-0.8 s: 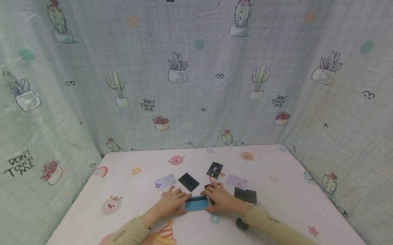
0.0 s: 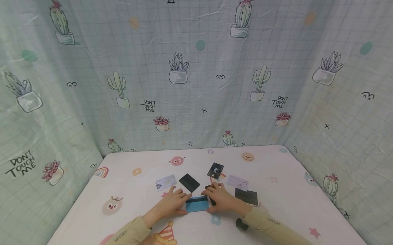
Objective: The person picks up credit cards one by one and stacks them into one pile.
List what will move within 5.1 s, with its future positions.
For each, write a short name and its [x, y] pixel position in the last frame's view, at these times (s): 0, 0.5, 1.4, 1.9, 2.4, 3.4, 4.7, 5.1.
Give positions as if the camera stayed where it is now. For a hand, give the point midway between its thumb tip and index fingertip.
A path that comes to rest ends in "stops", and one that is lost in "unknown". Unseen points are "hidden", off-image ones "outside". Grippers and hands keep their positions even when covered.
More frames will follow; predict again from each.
left hand: [189, 206] [189, 206] [189, 206] [189, 206] [187, 200] [183, 191] [185, 182] [186, 181]
right hand: [202, 204] [202, 204] [202, 203] [202, 201] [201, 197] [198, 190] [192, 189] [191, 187]

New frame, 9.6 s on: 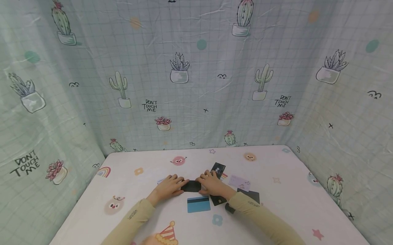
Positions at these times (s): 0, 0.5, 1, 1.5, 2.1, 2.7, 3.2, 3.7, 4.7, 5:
plain black card: [192, 186] [192, 186] [192, 186] [192, 188] [192, 190] [193, 193] [194, 195] [195, 197] [197, 202] [198, 202]
left hand: [185, 187] [185, 187] [186, 188] [186, 189] [186, 192] [187, 195] [186, 197] [188, 200] [191, 205] [192, 206]
right hand: [196, 187] [196, 188] [197, 188] [198, 189] [198, 192] [199, 194] [200, 196] [201, 198] [204, 202] [205, 202]

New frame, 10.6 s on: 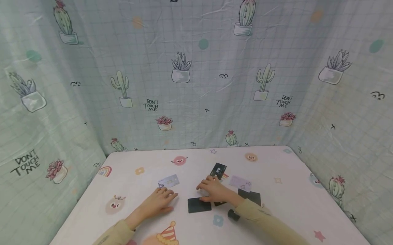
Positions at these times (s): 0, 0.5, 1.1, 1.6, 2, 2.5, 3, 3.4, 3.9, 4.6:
left hand: [174, 203] [168, 198] [161, 193] [159, 190] [160, 189] [160, 189] [160, 187] stops
right hand: [197, 195] [193, 194] [186, 191] [181, 188] [179, 185] [176, 184] stops

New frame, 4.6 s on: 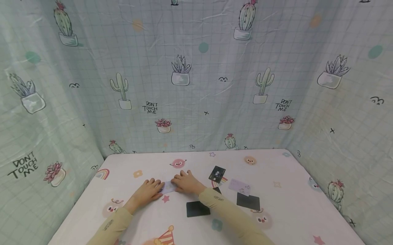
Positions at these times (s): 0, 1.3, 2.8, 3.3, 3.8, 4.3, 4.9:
pale lavender-blue card: [168, 186] [168, 187] [169, 188] [169, 188] [170, 190] [172, 192] [174, 195]
left hand: [162, 190] [162, 189] [163, 189] [162, 190] [163, 192] [165, 194] [168, 196]
right hand: [172, 187] [170, 186] [172, 187] [172, 188] [173, 190] [175, 192] [179, 195]

